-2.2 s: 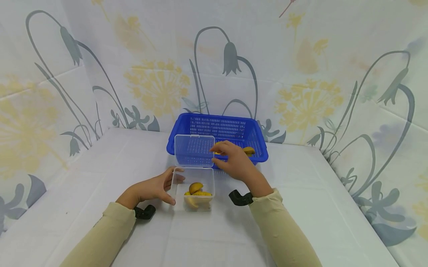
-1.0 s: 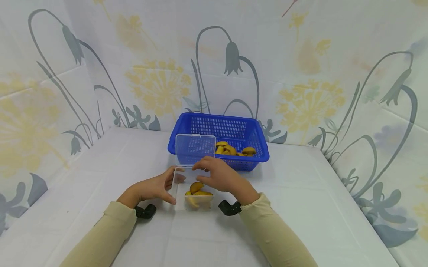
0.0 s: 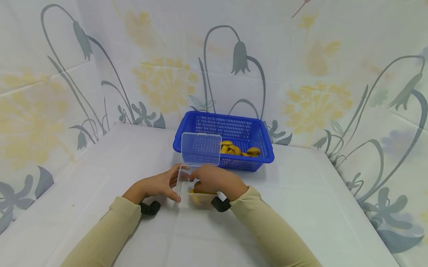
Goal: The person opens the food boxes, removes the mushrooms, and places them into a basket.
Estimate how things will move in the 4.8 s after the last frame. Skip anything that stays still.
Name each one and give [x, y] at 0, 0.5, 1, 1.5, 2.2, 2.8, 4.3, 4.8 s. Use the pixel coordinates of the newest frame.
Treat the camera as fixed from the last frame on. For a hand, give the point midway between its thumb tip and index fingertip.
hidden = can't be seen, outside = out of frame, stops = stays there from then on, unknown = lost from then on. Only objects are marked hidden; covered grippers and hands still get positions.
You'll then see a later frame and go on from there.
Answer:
yellow-brown mushroom: [199, 187] [199, 187] [198, 183] [197, 180] [199, 175] [205, 165] [225, 145] [229, 142]
right hand: [194, 185] [195, 188] [194, 185] [193, 181] [194, 173] [202, 161] [228, 139] [232, 135]

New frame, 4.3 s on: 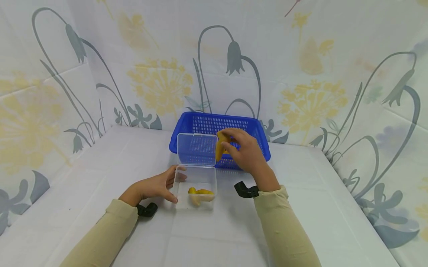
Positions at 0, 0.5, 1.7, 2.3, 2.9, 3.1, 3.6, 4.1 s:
right hand: [223, 138] [228, 135] [230, 138] [229, 142] [222, 144] [219, 147] [209, 157] [201, 171]

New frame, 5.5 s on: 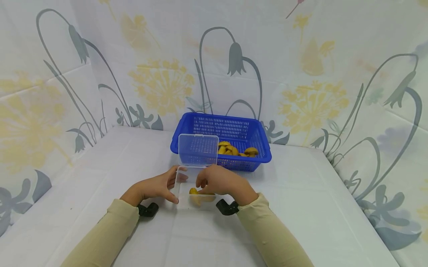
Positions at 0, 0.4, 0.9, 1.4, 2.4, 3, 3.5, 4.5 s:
yellow-brown mushroom: [201, 195] [200, 195] [197, 192] [197, 187] [204, 173] [209, 162] [214, 150] [228, 132]
right hand: [200, 191] [201, 192] [200, 191] [200, 186] [208, 171] [214, 161] [221, 150] [236, 134]

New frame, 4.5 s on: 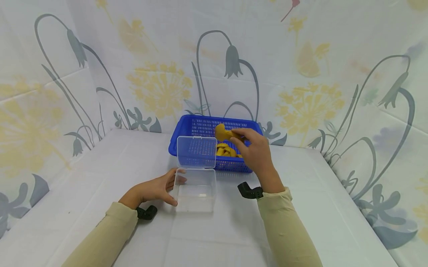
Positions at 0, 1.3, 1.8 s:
yellow-brown mushroom: [226, 133] [225, 141] [225, 147]
right hand: [233, 135] [231, 142] [230, 146]

